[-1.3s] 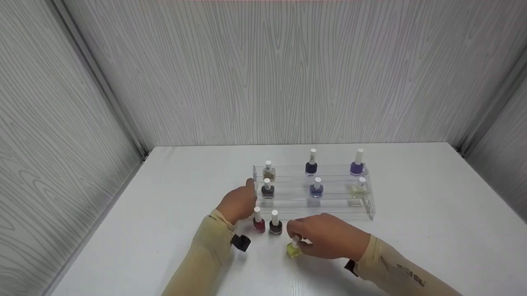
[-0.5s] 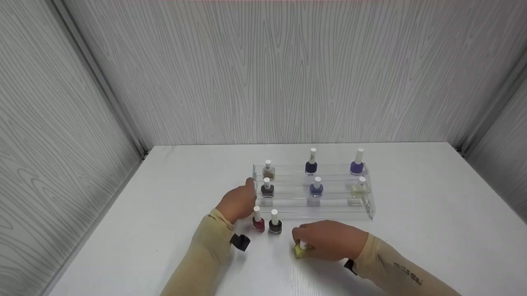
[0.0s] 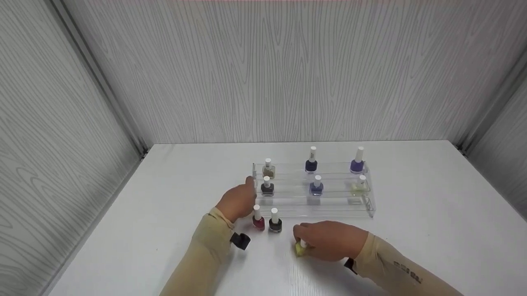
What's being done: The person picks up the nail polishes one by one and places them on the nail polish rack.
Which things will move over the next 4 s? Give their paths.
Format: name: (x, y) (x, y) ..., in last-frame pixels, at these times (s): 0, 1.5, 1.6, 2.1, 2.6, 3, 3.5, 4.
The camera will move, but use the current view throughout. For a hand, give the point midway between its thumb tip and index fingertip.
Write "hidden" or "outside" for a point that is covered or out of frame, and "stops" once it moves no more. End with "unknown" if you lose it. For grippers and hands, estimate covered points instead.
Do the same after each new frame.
yellow nail polish bottle: (301, 248) (299, 254) (297, 255) (294, 241) (302, 229) (307, 220) (321, 208) (323, 203)
right hand: (298, 243) (297, 250) (297, 249) (298, 237) (305, 225) (309, 216) (320, 204) (321, 200)

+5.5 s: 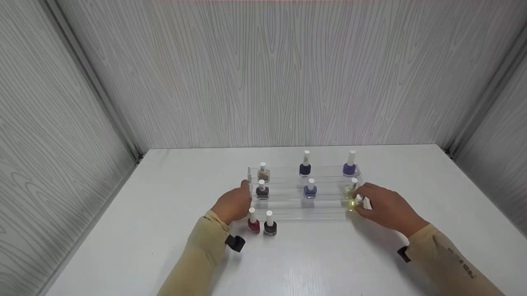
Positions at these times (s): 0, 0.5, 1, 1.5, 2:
right hand: (353, 202) (351, 201) (350, 200) (355, 199) (327, 182)

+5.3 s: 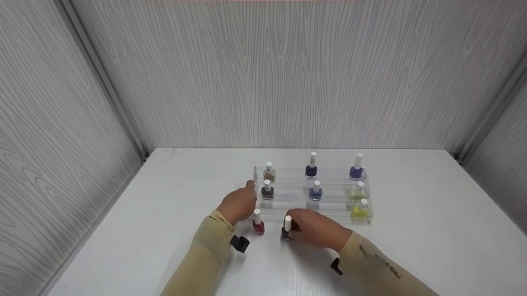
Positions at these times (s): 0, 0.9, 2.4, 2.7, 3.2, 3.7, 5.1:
dark brown nail polish bottle: (287, 230) (305, 208) (314, 203) stops
right hand: (284, 228) (303, 208) (313, 204) (313, 206) (313, 204) (316, 204) (303, 201)

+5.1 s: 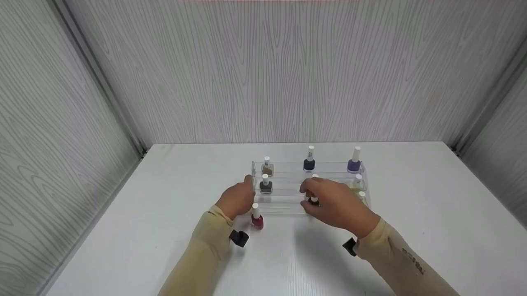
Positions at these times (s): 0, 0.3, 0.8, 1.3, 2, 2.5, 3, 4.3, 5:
red nail polish bottle: (257, 219) (257, 219) (257, 219) (257, 219) (255, 216) (258, 215) (264, 194) (265, 197) (262, 199)
right hand: (301, 195) (293, 199) (274, 209) (257, 216) (255, 217) (257, 215) (261, 195) (263, 197) (261, 200)

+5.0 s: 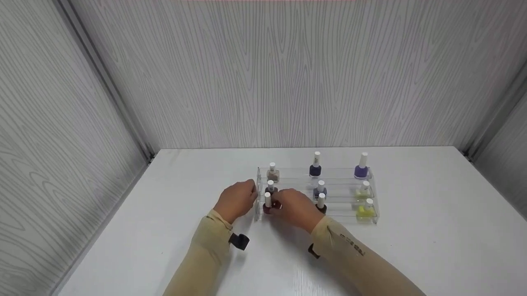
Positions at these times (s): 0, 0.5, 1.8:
right hand: (266, 206) (287, 202) (370, 189)

